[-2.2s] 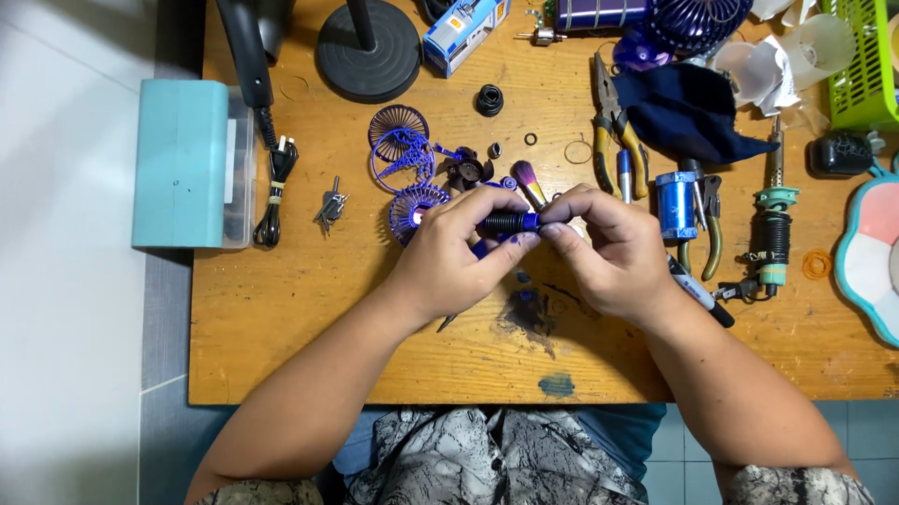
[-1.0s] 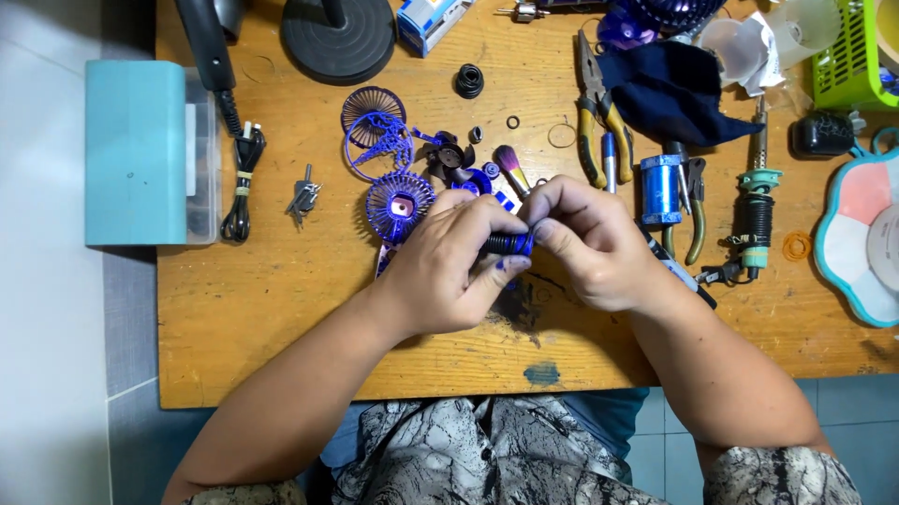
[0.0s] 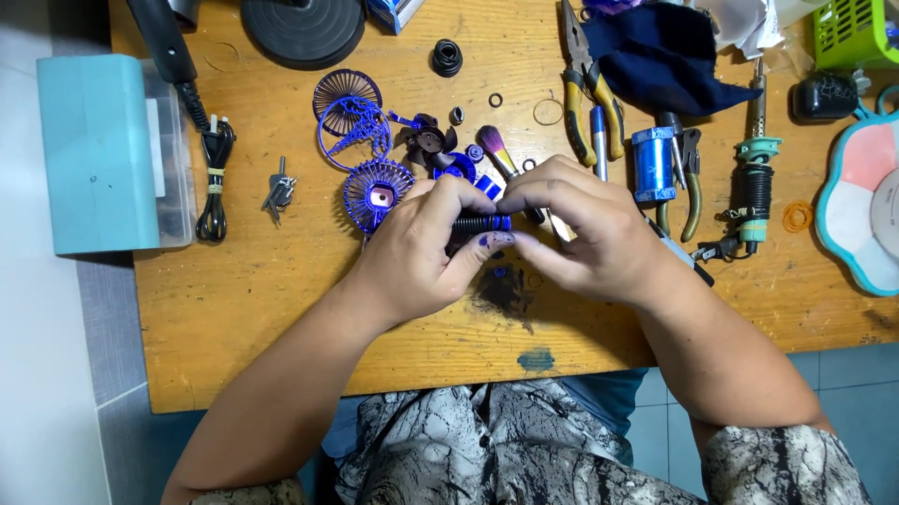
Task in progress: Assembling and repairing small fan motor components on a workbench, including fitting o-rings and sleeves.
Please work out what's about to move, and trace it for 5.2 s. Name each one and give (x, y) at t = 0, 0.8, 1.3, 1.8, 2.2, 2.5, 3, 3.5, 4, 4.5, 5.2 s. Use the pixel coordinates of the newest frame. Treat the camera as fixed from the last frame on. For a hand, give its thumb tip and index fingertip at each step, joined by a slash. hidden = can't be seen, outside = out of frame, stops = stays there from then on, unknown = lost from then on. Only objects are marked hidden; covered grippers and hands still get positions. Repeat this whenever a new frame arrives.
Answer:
black ribbed cylinder with blue ends: (480, 224) (494, 200) (499, 204) (504, 207) (503, 203) (503, 210) (438, 166) (467, 182) (476, 197) (479, 200) (470, 207)
small black o-ring: (530, 164) (530, 164) (530, 164) (530, 164) (530, 164) (530, 164) (530, 158) (530, 151) (502, 193) (512, 187) (505, 201)
left hand: (500, 233)/(490, 206) (483, 211)/(493, 184) (489, 218)/(496, 192) (491, 218)/(507, 201) (485, 210)/(504, 202) (492, 217)/(503, 211) (421, 172)/(444, 157) (454, 182)/(483, 160) (475, 201)/(503, 171) (493, 200)/(515, 167) (496, 209)/(500, 188)
right hand: (506, 229)/(502, 208) (520, 201)/(509, 180) (523, 203)/(516, 183) (522, 211)/(516, 181) (523, 205)/(513, 183) (520, 216)/(517, 189) (523, 170)/(521, 145) (533, 160)/(535, 140) (507, 197)/(512, 189) (514, 194)/(518, 185) (513, 197)/(512, 197)

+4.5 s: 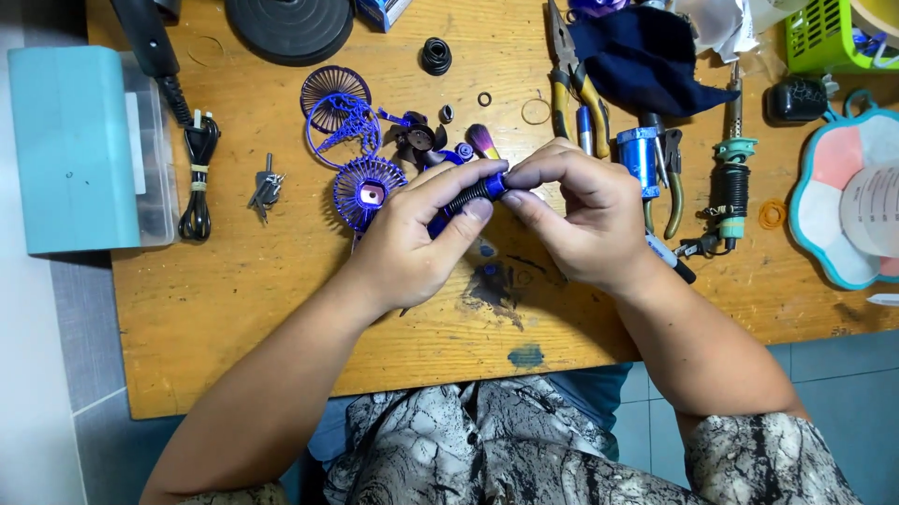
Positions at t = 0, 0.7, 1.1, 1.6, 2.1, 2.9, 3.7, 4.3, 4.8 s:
black ribbed cylinder with blue ends: (472, 196) (463, 204) (465, 217) (475, 228) (476, 232) (475, 227) (493, 199) (485, 206) (444, 179)
small black o-ring: (504, 184) (498, 197) (501, 211) (502, 219) (510, 229) hidden hidden hidden hidden
left hand: (486, 197)/(508, 164) (489, 206)/(492, 185) (491, 217)/(499, 198) (487, 236)/(501, 214) (489, 244)/(491, 206) (495, 242)/(477, 204) (484, 217)/(485, 181) (480, 227)/(496, 178) (439, 169)/(465, 166)
right hand: (506, 191)/(510, 183) (505, 194)/(504, 194) (507, 202)/(508, 205) (504, 207)/(500, 209) (511, 214)/(503, 218) (506, 242)/(496, 202) (515, 211)/(514, 179) (508, 198)/(491, 147) (503, 97)/(493, 61)

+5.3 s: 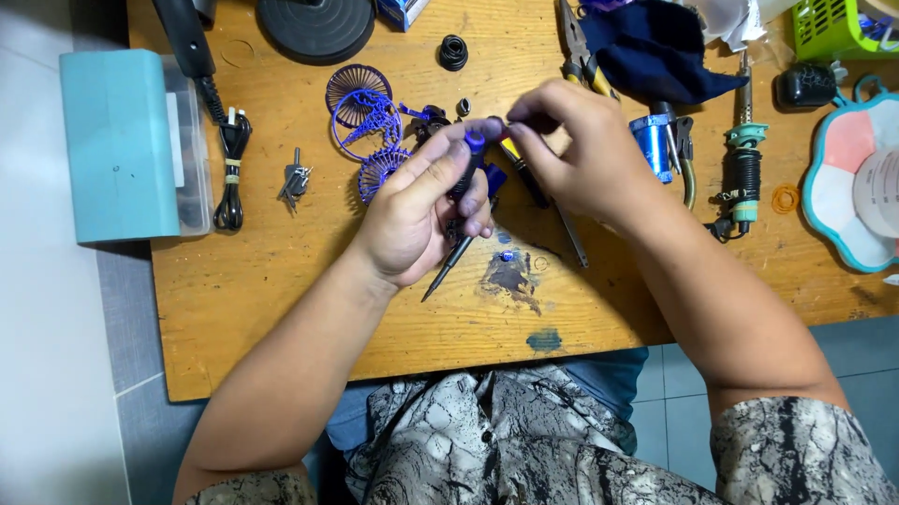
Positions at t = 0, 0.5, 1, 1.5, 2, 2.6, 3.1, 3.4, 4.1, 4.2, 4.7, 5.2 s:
black ribbed cylinder with blue ends: (466, 166) (480, 174) (484, 177) (484, 182) (484, 176) (494, 179) (500, 174) (499, 172) (495, 184) stops
small black o-ring: (507, 122) hidden hidden hidden hidden (529, 167) (534, 173) (525, 173) (520, 185) stops
left hand: (462, 147)/(496, 129) (475, 157)/(499, 152) (478, 165)/(510, 149) (477, 174)/(501, 151) (475, 166)/(509, 155) (507, 186)/(521, 154) (509, 184)/(514, 152) (500, 182)/(505, 138) (514, 203)/(500, 168) (512, 195)/(501, 160) (496, 195)/(505, 153) (500, 194)/(512, 161)
right hand: (515, 128)/(514, 121) (518, 190)/(503, 162) (520, 196)/(509, 169) (525, 199)/(504, 174) (537, 188)/(533, 150) (536, 172)/(535, 163) (540, 180)/(539, 172) (531, 180)/(534, 168) (526, 188)/(525, 183) stops

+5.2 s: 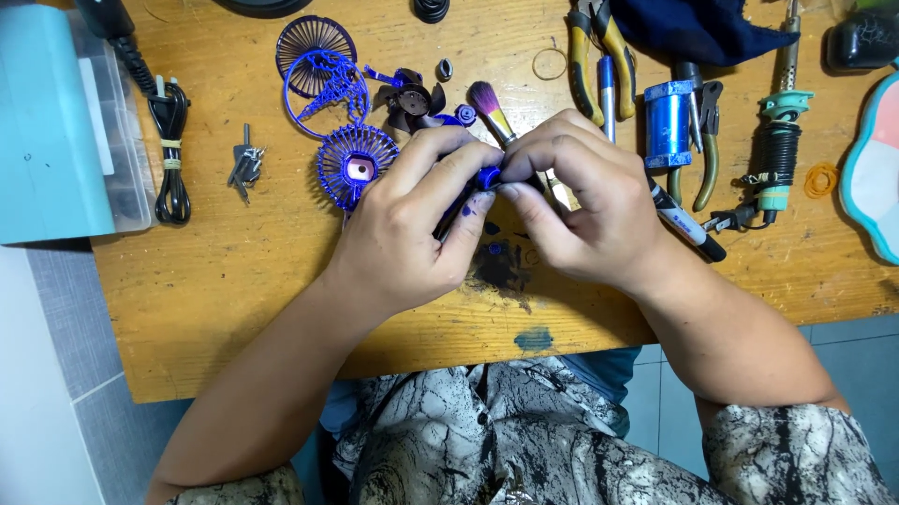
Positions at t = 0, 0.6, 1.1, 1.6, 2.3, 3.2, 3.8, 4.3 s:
black ribbed cylinder with blue ends: (476, 178) (478, 182) (474, 177) (472, 176) (488, 201) (498, 170) stops
small black o-ring: (497, 181) (506, 185) hidden hidden (512, 197) hidden hidden hidden
left hand: (478, 194)/(494, 152) (480, 206)/(500, 170) (483, 210)/(500, 170) (481, 211)/(498, 172) (494, 220)/(507, 179) (479, 186)/(499, 140) (461, 185)/(494, 142) (463, 190)/(493, 149)
right hand: (506, 180)/(512, 176) (517, 179)/(520, 179) (513, 185)/(518, 183) (511, 187)/(516, 185) (524, 186)/(523, 188) (527, 179)/(520, 147) (511, 185)/(514, 149) (511, 186)/(504, 153)

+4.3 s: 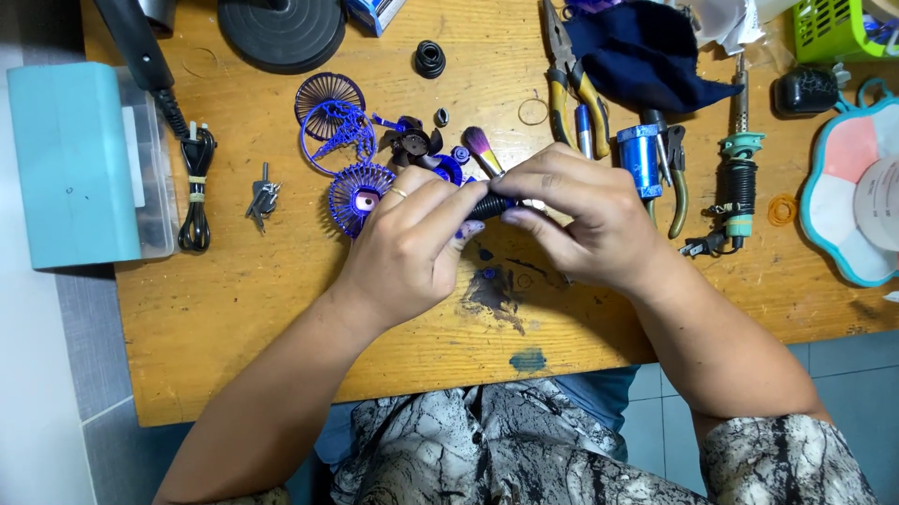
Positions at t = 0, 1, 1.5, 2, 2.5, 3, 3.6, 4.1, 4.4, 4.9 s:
black ribbed cylinder with blue ends: (489, 205) (493, 206) (492, 206) (492, 212) (485, 223) (488, 234) (486, 242) (490, 219) (488, 219) (490, 232)
left hand: (459, 218)/(484, 182) (477, 253)/(476, 174) (485, 249)/(477, 175) (476, 253)/(484, 187) (472, 258)/(475, 198) (479, 264)/(480, 209) (482, 270)/(477, 222) (473, 251)/(477, 194) (473, 253)/(480, 201) (483, 278)/(477, 206)
right hand: (501, 214)/(494, 186) (503, 251)/(510, 169) (499, 244)/(507, 176) (498, 246)/(511, 183) (492, 259)/(508, 198) (493, 269)/(511, 212) (492, 274)/(501, 219) (495, 254)/(514, 200) (490, 257)/(520, 194) (500, 274)/(516, 202)

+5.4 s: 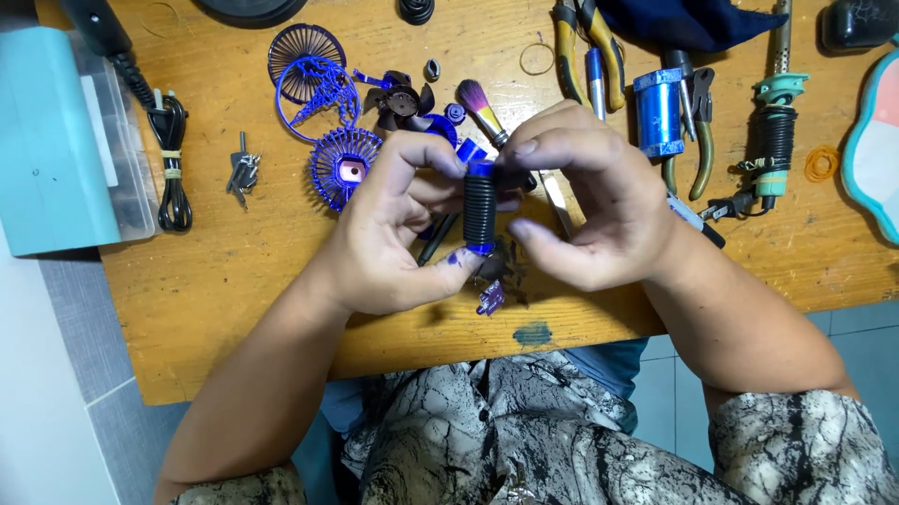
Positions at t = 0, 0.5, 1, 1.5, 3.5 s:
black ribbed cylinder with blue ends: (479, 208) (490, 193) (485, 197) (490, 204) (515, 91)
left hand: (477, 255)/(456, 178) (481, 238)/(468, 157) (478, 243)/(468, 163) (476, 245)/(471, 175) unknown
right hand: (514, 220)/(524, 154) (505, 226)/(524, 149) (498, 234)/(508, 157) (497, 240)/(520, 183) (527, 107)/(537, 80)

